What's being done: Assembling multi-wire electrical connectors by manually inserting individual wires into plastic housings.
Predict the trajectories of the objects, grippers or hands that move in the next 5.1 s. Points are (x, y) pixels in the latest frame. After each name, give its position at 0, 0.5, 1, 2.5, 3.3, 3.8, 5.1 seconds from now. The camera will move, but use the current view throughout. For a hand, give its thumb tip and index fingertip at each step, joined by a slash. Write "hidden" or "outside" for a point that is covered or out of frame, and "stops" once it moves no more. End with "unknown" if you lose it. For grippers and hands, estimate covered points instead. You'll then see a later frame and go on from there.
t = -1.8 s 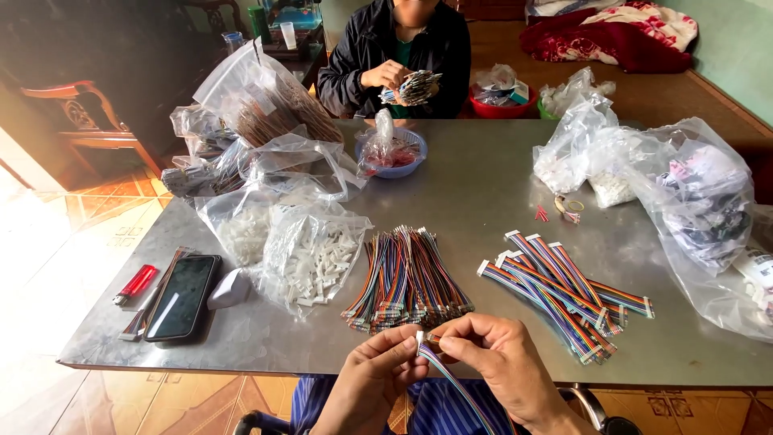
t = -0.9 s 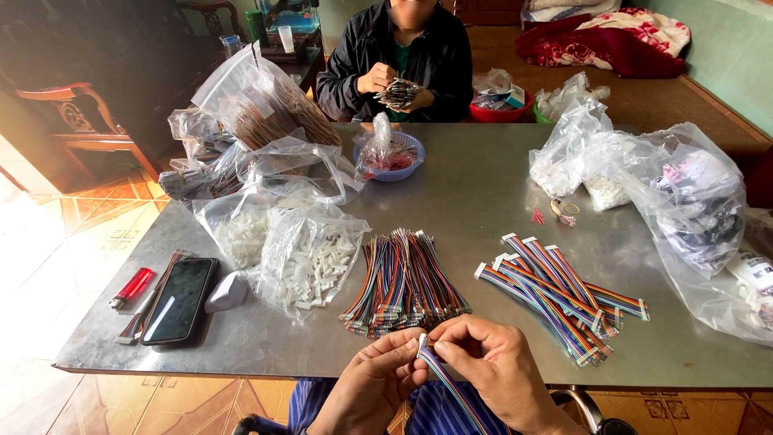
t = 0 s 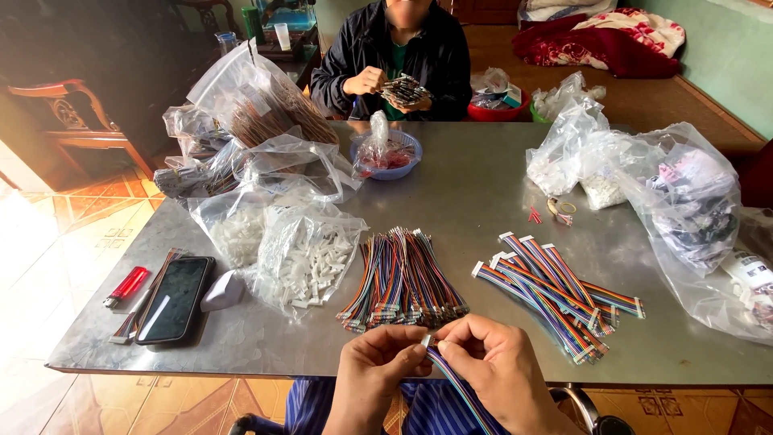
rainbow ribbon cable with white connectors: (461, 387) (464, 386) (457, 368) (434, 359) (450, 387) (443, 388) (521, 352)
left hand: (425, 347)/(425, 334) (422, 341)/(422, 329) (422, 340)/(423, 330) (421, 335)/(423, 345) (410, 326)/(404, 356) (404, 325)/(403, 353) (401, 337)/(386, 287)
right hand: (443, 344)/(444, 357) (439, 341)/(435, 351) (436, 337)/(440, 356) (430, 342)/(431, 357) (423, 356)/(430, 369) (418, 362)/(426, 379) (506, 315)/(518, 339)

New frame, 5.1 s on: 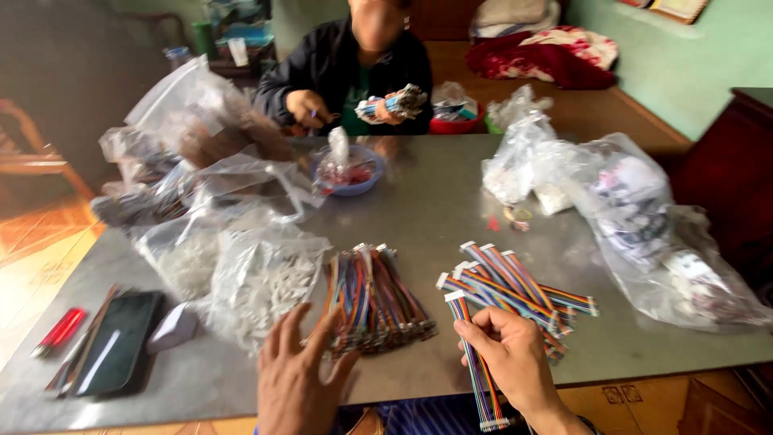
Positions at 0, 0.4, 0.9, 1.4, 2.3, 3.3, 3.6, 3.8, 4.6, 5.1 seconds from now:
rainbow ribbon cable with white connectors: (475, 360) (492, 324) hidden hidden hidden hidden hidden hidden hidden hidden
rainbow ribbon cable: hidden hidden (384, 273) (396, 261) (374, 319) (406, 381) (408, 386) (400, 404) (398, 386) (425, 385)
left hand: (356, 358)/(338, 308) (366, 340)/(352, 294) (342, 346)/(342, 331) (345, 334)/(347, 320) (373, 362)/(370, 380) unknown
right hand: (458, 324)/(471, 347) (472, 289)/(481, 304) (377, 294)/(397, 294) (416, 262)/(408, 254) (373, 358)/(375, 364) (396, 349)/(396, 343) (395, 350)/(401, 355) (374, 379)/(390, 391) (374, 378)/(372, 384) (392, 359)/(406, 373)

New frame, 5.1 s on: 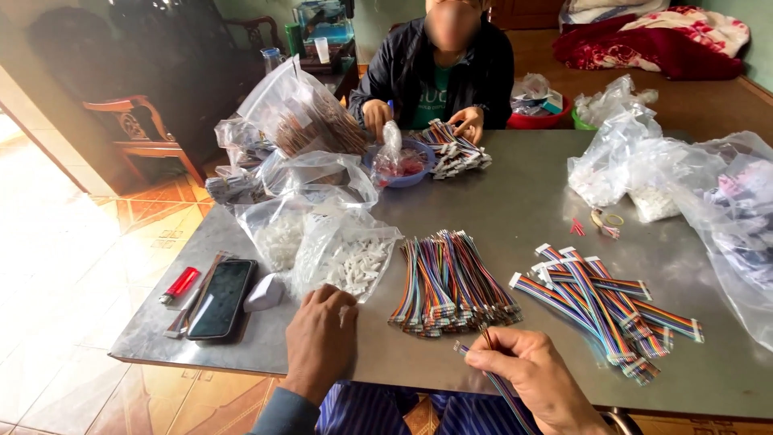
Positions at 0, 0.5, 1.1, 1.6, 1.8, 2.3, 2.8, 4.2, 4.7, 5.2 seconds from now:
rainbow ribbon cable: (501, 387) (512, 383) (507, 391) (503, 391) (505, 392) (509, 395) (501, 379) (479, 341) (473, 343) (471, 348)
small white connector housing: hidden (412, 328) (444, 338) (447, 340) (451, 340) (451, 343) (449, 340) stops
left hand: (353, 307)/(356, 307) (416, 335)/(419, 324) (439, 335)/(450, 321) (445, 338)/(455, 326) (447, 341)/(456, 327) (447, 349)/(456, 329) (447, 343)/(457, 329) (448, 338)/(455, 322) (454, 336)/(457, 355) (444, 334)/(441, 356)
right hand: (468, 355)/(482, 371) (469, 345)/(480, 359) (458, 351)/(462, 364) (459, 352)/(469, 365) (461, 353)/(474, 369) (461, 356)/(477, 371) (461, 352)/(476, 368) (461, 344)/(469, 364) (457, 347)/(459, 365) (455, 352)/(458, 369)

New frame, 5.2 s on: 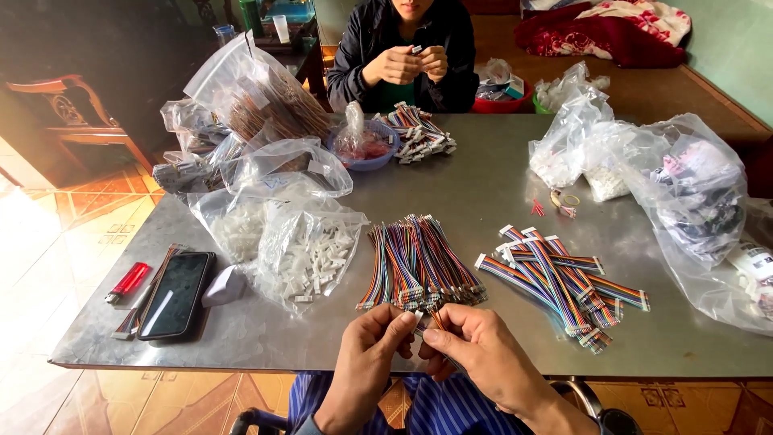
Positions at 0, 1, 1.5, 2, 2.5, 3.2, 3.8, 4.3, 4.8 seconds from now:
rainbow ribbon cable: (440, 326) (423, 319) (436, 356) (442, 367) (436, 398) (453, 390) (473, 391) (462, 385) (461, 384)
small white connector housing: (418, 317) (406, 243) (429, 273) (439, 299) hidden hidden (408, 371) (418, 332) (421, 332)
left hand: (413, 314)/(411, 337) (442, 365)/(441, 373) (455, 405)/(451, 406) (441, 413)/(430, 427) (427, 355)/(417, 355) (424, 333)/(413, 346) (415, 352)/(417, 344) (411, 328)/(417, 320) (415, 328)/(420, 320)
right hand: (424, 331)/(428, 348) (429, 350)/(428, 349) (444, 329)/(443, 328) (443, 328)/(446, 334) (421, 368)/(434, 376) (429, 345)/(428, 353) (449, 323)/(448, 331) (437, 334)/(438, 346) (434, 335)/(440, 347)

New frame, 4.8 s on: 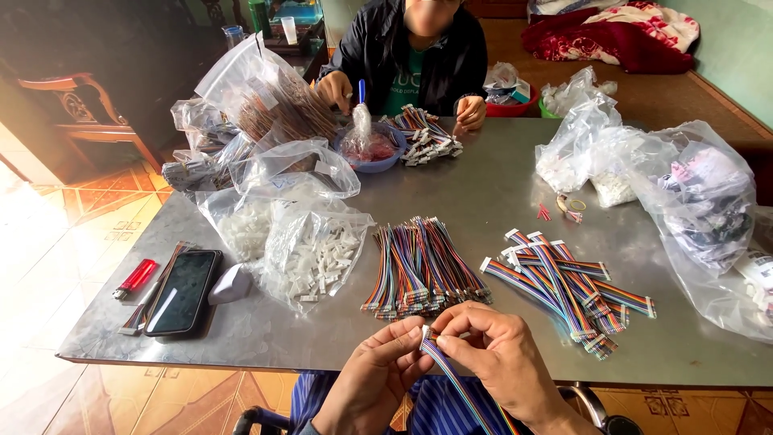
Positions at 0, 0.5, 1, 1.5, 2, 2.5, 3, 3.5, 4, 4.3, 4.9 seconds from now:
rainbow ribbon cable: (465, 389) (476, 386) (476, 384) (478, 385) (478, 385) (542, 303) hidden hidden hidden hidden hidden
small white connector housing: (425, 336) (430, 334) (430, 329) (433, 328) (426, 326) (486, 266) hidden hidden hidden hidden hidden
rainbow ribbon cable with bare terminals: hidden hidden hidden hidden hidden hidden (409, 254) (409, 245) (387, 255) (389, 237) (403, 234)
left hand: (419, 332)/(424, 324) (428, 345)/(429, 327) (432, 340)/(429, 325) (429, 335)/(428, 323) (424, 331)/(424, 325) (386, 322)/(371, 284) (410, 327)/(402, 300) (426, 274)/(442, 291) (364, 247)/(362, 269) (363, 197)/(373, 188) (391, 158)/(403, 159)
right hand: (439, 340)/(445, 352) (446, 337)/(455, 355) (443, 333)/(437, 345) (442, 331)/(445, 350) (433, 346)/(435, 353) (518, 272)/(528, 273) (421, 279)/(440, 283) (432, 289)/(437, 289) (420, 295)/(423, 286) (412, 314)/(412, 282) (359, 323)/(381, 310)

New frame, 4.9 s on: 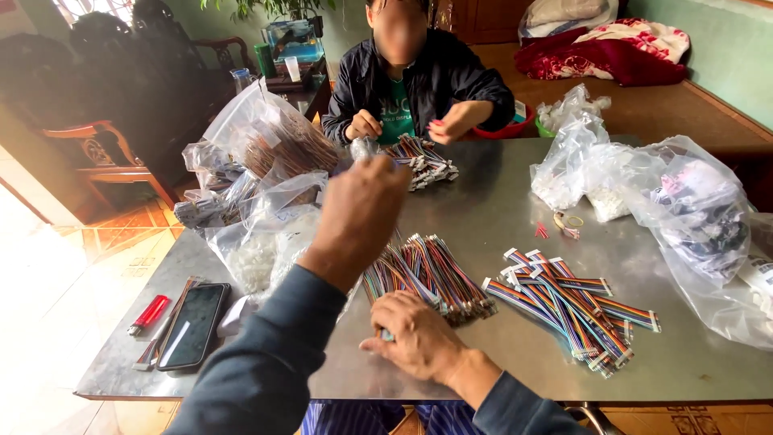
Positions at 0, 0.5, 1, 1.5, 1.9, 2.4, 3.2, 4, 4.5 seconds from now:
rainbow ribbon cable with bare terminals: (396, 260) (426, 283) (429, 315) (445, 351) (448, 367) (451, 398) (458, 380) (474, 391) (484, 387)
left hand: (382, 189)/(392, 190) (406, 333)/(412, 329) (423, 363)/(409, 341) (430, 376)/(411, 350) (437, 414)/(422, 375) unknown
right hand: (360, 349)/(380, 335) (417, 331)/(415, 328) (421, 356)/(426, 369) (421, 374)/(418, 372) (431, 358)/(438, 366) (435, 353)/(451, 365) (418, 378)/(425, 391) (442, 361)/(451, 375) (453, 355)/(466, 373)

